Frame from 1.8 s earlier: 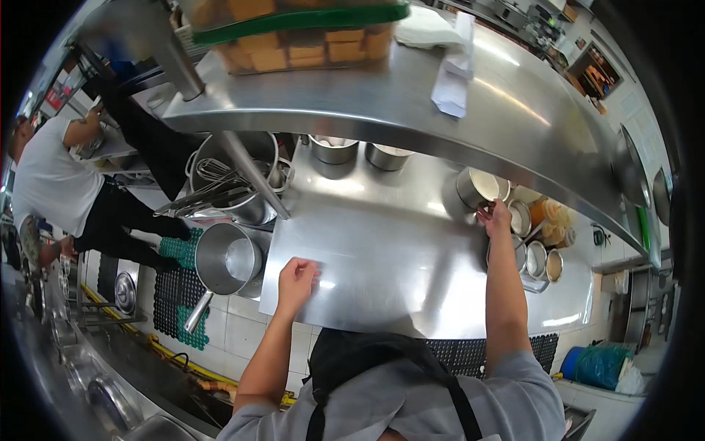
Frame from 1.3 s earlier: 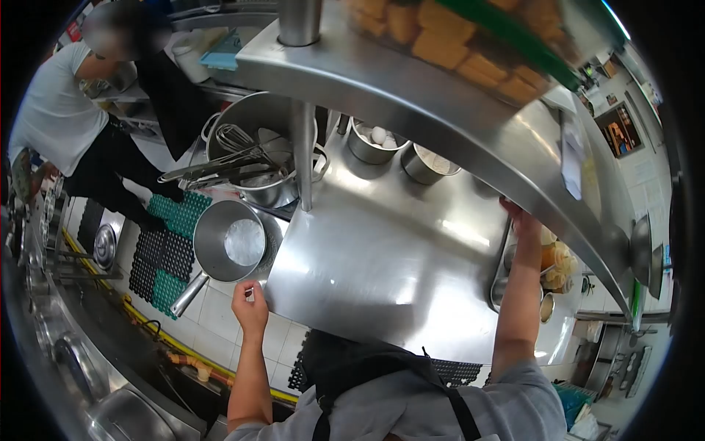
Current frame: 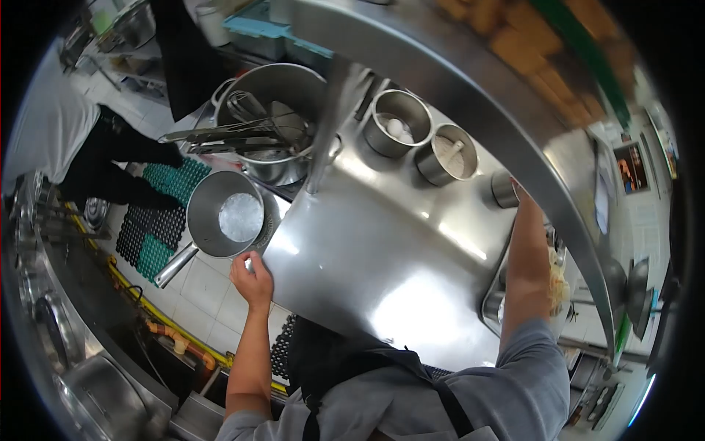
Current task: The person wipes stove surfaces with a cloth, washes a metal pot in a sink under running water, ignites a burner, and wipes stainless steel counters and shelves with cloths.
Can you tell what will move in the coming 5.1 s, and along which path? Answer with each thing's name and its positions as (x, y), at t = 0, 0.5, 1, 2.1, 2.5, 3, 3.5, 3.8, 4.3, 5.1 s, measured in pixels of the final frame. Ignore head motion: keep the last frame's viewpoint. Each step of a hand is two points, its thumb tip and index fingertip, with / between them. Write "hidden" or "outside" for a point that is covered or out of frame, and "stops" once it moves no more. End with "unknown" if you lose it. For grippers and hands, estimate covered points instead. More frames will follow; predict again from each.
steel canister with dark interior: (506, 189) hidden hidden hidden hidden hidden (463, 115) stops
metal tray of sauce bottles and seasoning bowls: (534, 289) (534, 289) (534, 289) (534, 289) (534, 289) (537, 301) (517, 310) (478, 318) (400, 305) (382, 266)
left hand: (253, 254)/(250, 255) (257, 253)/(254, 257) (255, 251)/(252, 257) (304, 256)/(296, 252) (481, 301)/(474, 297) (481, 296)/(477, 294) (448, 309)/(442, 307) (391, 326)/(387, 320) (293, 323)/(297, 310) (276, 296)/(276, 283)
right hand: (521, 147)/(513, 148) (522, 203)/(515, 204) (499, 162)/(493, 164) (497, 351)/(491, 349) (515, 349)/(513, 348) (512, 339)/(513, 339) (495, 357)/(496, 358) (458, 371)/(462, 371) (400, 371)/(404, 369) (388, 354)/(392, 353)

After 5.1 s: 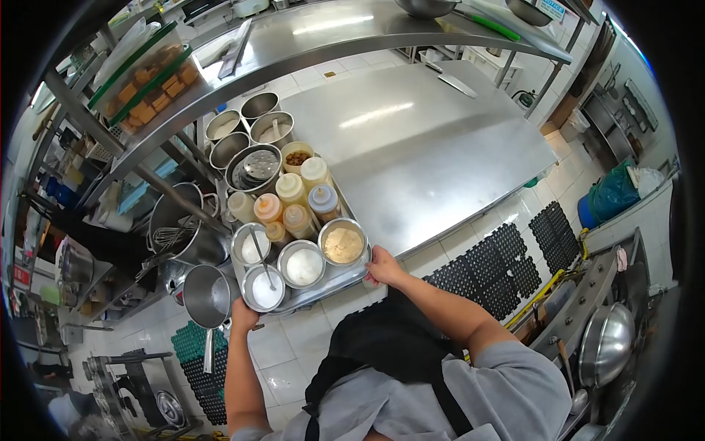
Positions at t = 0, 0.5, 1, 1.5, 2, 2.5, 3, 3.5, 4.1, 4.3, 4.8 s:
metal tray of sauce bottles and seasoning bowls: (286, 220) (287, 221) (303, 217) stops
pink cloth: hidden hidden (622, 260) (622, 260) (622, 260) (622, 260) (619, 252) (596, 169) (533, 143) (516, 143) (462, 170)
left hand: (262, 304)/(257, 297) (256, 301)/(260, 301) (382, 313)/(382, 319) (484, 235)/(477, 230) (545, 195)/(545, 179) (554, 177)/(554, 168) (569, 191)/(567, 183) (590, 174)/(585, 150) (544, 162)/(543, 166) (488, 197)/(486, 201) (435, 220)/(430, 226)
right hand: (367, 263)/(370, 260) (367, 265)/(370, 261) (479, 272)/(478, 278) (540, 266)/(537, 275) (567, 263)/(564, 264) (611, 253)/(611, 256) (623, 246)/(624, 246) (613, 166)/(611, 167) (521, 100)/(518, 89) (523, 135)/(518, 120) (483, 186)/(469, 172)

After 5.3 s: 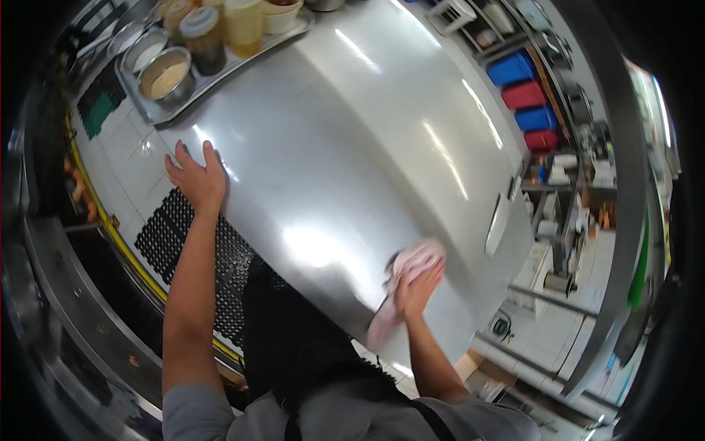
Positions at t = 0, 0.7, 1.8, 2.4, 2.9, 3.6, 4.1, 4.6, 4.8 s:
pink cloth: (405, 281) (315, 119) (273, 93) (274, 246) (432, 357) (454, 413) (439, 361) (452, 367) (424, 394)
left hand: (210, 145)/(179, 142) (207, 140)/(177, 134) (199, 142)/(170, 137) (188, 293)/(173, 284) (274, 305)/(265, 300) (282, 340)/(276, 342) (286, 330)/(281, 328) (225, 307)/(220, 308) (256, 297)/(251, 299)
right hand: (404, 269)/(439, 260) (320, 129)/(323, 91) (257, 95)/(256, 62) (296, 306)/(278, 274) (423, 389)/(437, 378) (465, 433)/(470, 424) (427, 373)/(444, 364) (448, 378)/(460, 373) (430, 404)/(438, 397)

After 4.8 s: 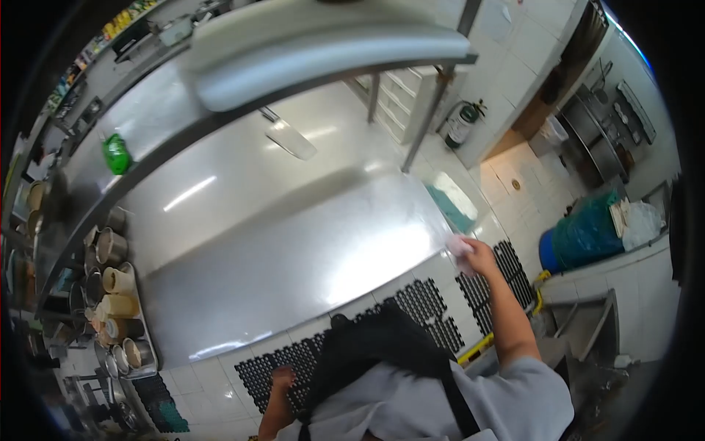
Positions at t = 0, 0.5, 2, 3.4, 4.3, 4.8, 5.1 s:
pink cloth: (458, 248) (400, 229) (88, 205) (118, 149) (54, 257) (159, 124) (85, 136)
steel mixing bowl: (51, 200) (51, 200) (51, 200) (184, 24) (149, 48) stops
green-handled sharpening steel: (116, 153) (116, 153) (116, 153) (116, 154) (33, 333) hidden (39, 360)
left hand: (291, 365)/(293, 369) (289, 339)/(290, 345) (45, 322)/(31, 304) (84, 182)/(98, 156) (33, 334)/(31, 333) (30, 331)/(28, 329) (41, 361)/(41, 362)
right hand: (465, 249)/(462, 235) (413, 246)/(414, 218) unknown

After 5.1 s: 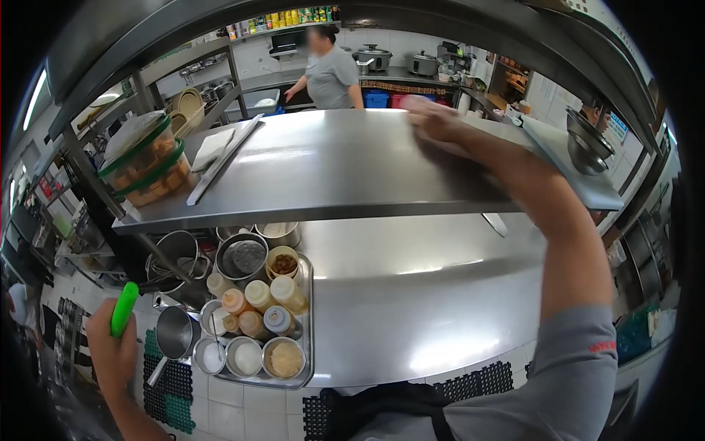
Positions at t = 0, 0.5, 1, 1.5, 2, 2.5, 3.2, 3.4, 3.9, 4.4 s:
pink cloth: (430, 112) (376, 187) (503, 187) (502, 182) (502, 179) (488, 165) stops
green-handled sharpening steel: (123, 309) (211, 150) (213, 158) (207, 138) (256, 93) (397, 148) (168, 205) (145, 237) (206, 328) (133, 360)
white paper napkins: (213, 148) (214, 148) (216, 148) (217, 148) (276, 106) (451, 210) (431, 260) (393, 283) (255, 332) (167, 357)
long folded white paper strip: (225, 160) (225, 160) (225, 160) (225, 160) (225, 160) (211, 178) (189, 210) (182, 222) (223, 278) (146, 349)
left hand: (127, 313)/(124, 313) (223, 156)/(195, 167) (201, 176)/(193, 168) (213, 170)/(191, 156) (254, 116)/(239, 107) (396, 194)/(392, 191) (155, 228)/(151, 207) (192, 265)/(187, 243) (257, 342)/(238, 311) (159, 362)/(153, 341)
right hand: (414, 120)/(410, 119) (371, 199)/(352, 179) (500, 165)/(488, 151) (499, 165)/(488, 152) (495, 168)/(485, 159) (509, 225)/(504, 205) (469, 258)/(462, 245) (439, 279)/(428, 272) (244, 339)/(226, 321) (166, 176)/(165, 164)

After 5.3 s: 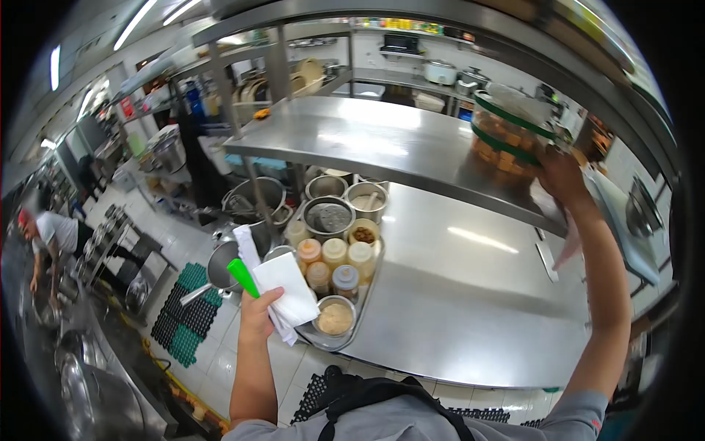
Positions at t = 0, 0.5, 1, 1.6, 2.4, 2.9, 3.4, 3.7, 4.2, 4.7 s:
pink cloth: (556, 215) (575, 231) (499, 217) (345, 132) (411, 143) (272, 171) (342, 196) (464, 174) (365, 148) (251, 120)
green-handled sharpening steel: (243, 278) (279, 287) (202, 288) (143, 316) (130, 278) (140, 285) (144, 262) (130, 288) (129, 315) (147, 336)
white paper napkins: (286, 289) (325, 300) (244, 294) (169, 316) (155, 278) (166, 288) (170, 263) (155, 287) (151, 313) (171, 334)
long folded white paper strip: (256, 273) (292, 277) (213, 276) (143, 301) (130, 260) (143, 268) (148, 250) (129, 271) (128, 299) (147, 321)
left hand: (281, 292)/(275, 270) (320, 303)/(309, 277) (238, 294)/(231, 277) (163, 317)/(157, 307) (151, 277)/(145, 267) (160, 287)/(156, 275) (165, 264)/(161, 253) (150, 286)/(146, 279) (146, 312)/(142, 306) (162, 335)/(157, 328)
right hand: (535, 167)/(534, 147) (570, 197)/(570, 186) (514, 211)/(506, 186) (319, 111)/(331, 105) (389, 119)/(385, 107) (237, 159)/(232, 140) (380, 176)/(365, 147) (479, 121)/(474, 105) (368, 137)/(380, 115) (244, 125)/(247, 127)

